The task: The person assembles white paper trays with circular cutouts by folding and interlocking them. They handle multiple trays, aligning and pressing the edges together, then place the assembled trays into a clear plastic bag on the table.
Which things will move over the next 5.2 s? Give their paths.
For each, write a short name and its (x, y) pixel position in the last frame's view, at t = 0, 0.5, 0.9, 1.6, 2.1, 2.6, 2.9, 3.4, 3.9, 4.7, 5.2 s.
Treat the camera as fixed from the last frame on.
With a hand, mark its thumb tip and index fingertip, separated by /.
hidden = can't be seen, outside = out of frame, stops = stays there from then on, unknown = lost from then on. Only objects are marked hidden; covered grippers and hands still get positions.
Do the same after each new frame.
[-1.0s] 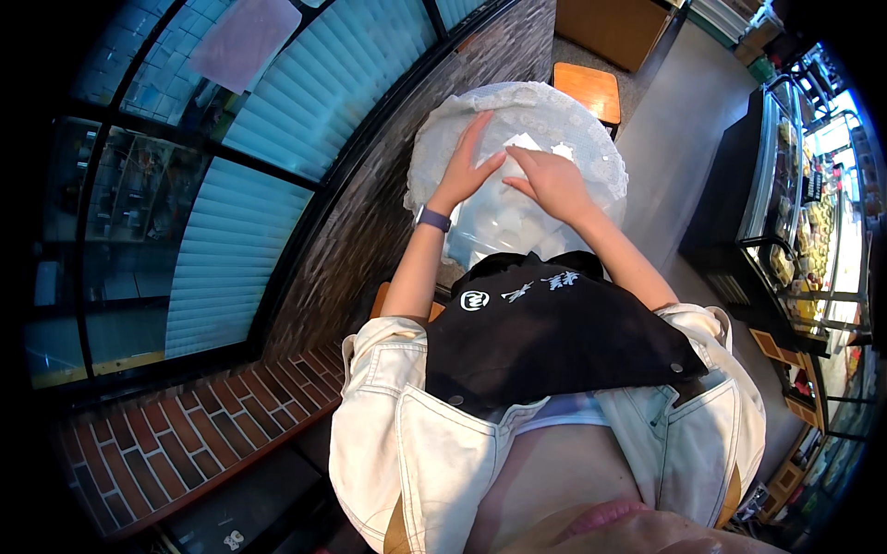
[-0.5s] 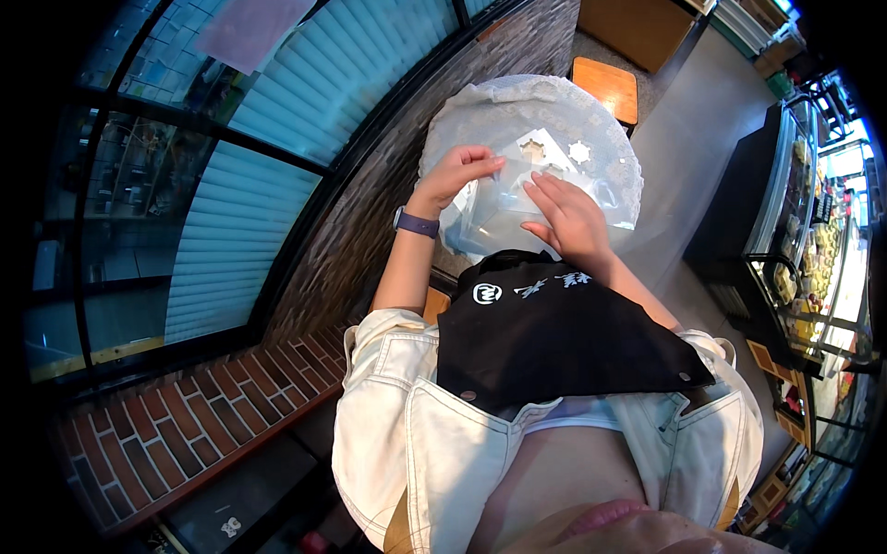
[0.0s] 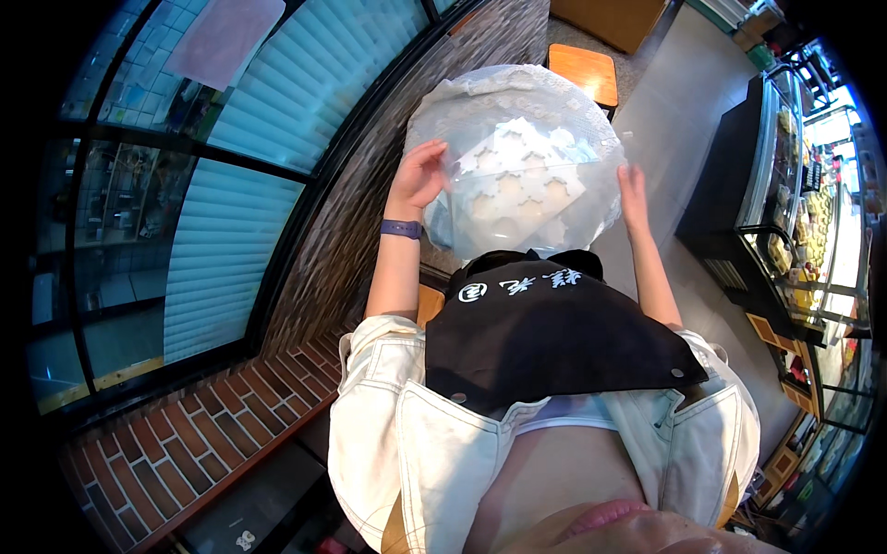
clear plastic bag: (521, 180) (494, 163) (494, 156) (512, 197) (505, 198) (502, 191) (503, 191) (511, 196) (502, 193) (540, 173) (565, 133)
white paper tray with star-shaped cutouts: (518, 180) (518, 180) (518, 180) (518, 180) (518, 180) (518, 180) (518, 180) (518, 180) (518, 180) (518, 180) (507, 200)
left hand: (432, 147)/(437, 148) (400, 110)/(401, 119) (402, 82)/(401, 90) (518, 112)/(519, 121) (503, 122)/(495, 130) (482, 134)/(482, 134) (422, 173)/(430, 175) (432, 182)/(432, 182) (416, 189)/(422, 190) (410, 186)/(420, 182) (491, 228)/(487, 234)
right hand: (616, 165)/(627, 157) (576, 65)/(567, 45) (549, 67)/(542, 62) (588, 191)/(592, 189) (576, 184)/(584, 183) (580, 185)/(586, 184) (585, 180)/(586, 181) (585, 179)/(588, 184) (574, 179)/(576, 180) (631, 162)/(614, 152) (654, 142)/(630, 127)

